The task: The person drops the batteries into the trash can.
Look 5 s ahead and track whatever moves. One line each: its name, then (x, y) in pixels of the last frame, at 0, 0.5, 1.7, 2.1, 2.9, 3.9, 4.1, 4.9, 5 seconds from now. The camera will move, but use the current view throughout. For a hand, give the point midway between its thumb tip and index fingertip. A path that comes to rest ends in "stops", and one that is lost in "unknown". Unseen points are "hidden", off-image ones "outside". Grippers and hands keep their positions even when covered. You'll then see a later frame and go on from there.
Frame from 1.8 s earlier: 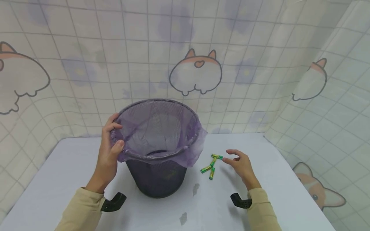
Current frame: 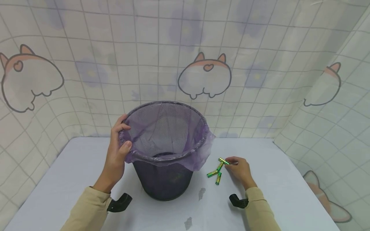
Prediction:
green and yellow battery: (224, 161) (225, 160) (226, 153) (226, 147) (221, 133) (221, 129) (219, 130) (215, 128) (214, 128)
right hand: (224, 161) (225, 160) (226, 153) (227, 148) (222, 136) (222, 132) (220, 132) (215, 132) (216, 131)

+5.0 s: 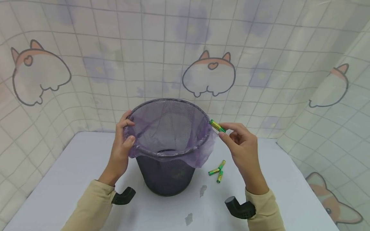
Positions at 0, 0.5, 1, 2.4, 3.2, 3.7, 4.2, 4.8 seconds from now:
green and yellow battery: (217, 126) (212, 125) (207, 124) (198, 124) hidden hidden hidden hidden
right hand: (219, 129) (213, 128) (209, 128) (201, 123) (209, 120) (219, 125) (226, 131) (230, 135)

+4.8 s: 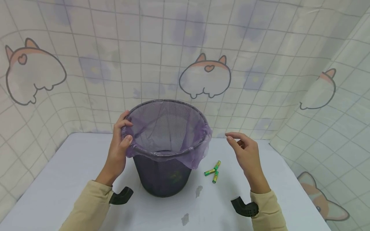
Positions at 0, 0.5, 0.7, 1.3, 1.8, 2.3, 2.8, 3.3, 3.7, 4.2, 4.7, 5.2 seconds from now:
right hand: (225, 135) (225, 138) (225, 138) (224, 140) (225, 142) (224, 145) (223, 148) (222, 151) (220, 156) (218, 158) (217, 160) (216, 161)

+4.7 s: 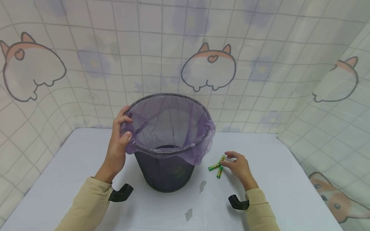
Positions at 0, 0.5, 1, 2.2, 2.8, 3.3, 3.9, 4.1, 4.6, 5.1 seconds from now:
green and yellow battery: (222, 160) (222, 160) (222, 159) (221, 158) (223, 155) (223, 155) (224, 155) (225, 154) (224, 153) (226, 150)
right hand: (221, 156) (220, 157) (220, 157) (219, 156) (221, 154) (221, 154) (222, 154) (223, 152) (223, 150) (224, 148)

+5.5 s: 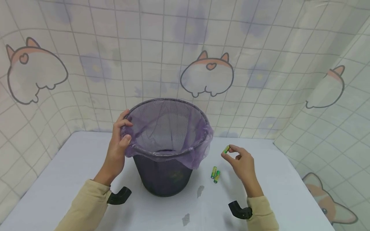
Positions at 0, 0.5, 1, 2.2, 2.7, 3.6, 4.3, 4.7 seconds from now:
green and yellow battery: (226, 150) (225, 146) (227, 141) (220, 130) (211, 127) (202, 126) hidden hidden
right hand: (224, 149) (223, 146) (225, 140) (218, 131) (210, 128) (202, 127) (202, 128) (208, 129)

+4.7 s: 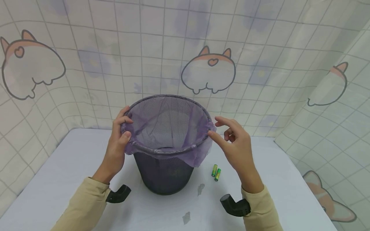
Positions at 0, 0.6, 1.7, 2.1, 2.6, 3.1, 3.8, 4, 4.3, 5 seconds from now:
right hand: (211, 126) (219, 129) (230, 146) (231, 154) (228, 160) (226, 166) (221, 168) (220, 170) (220, 170) (217, 171)

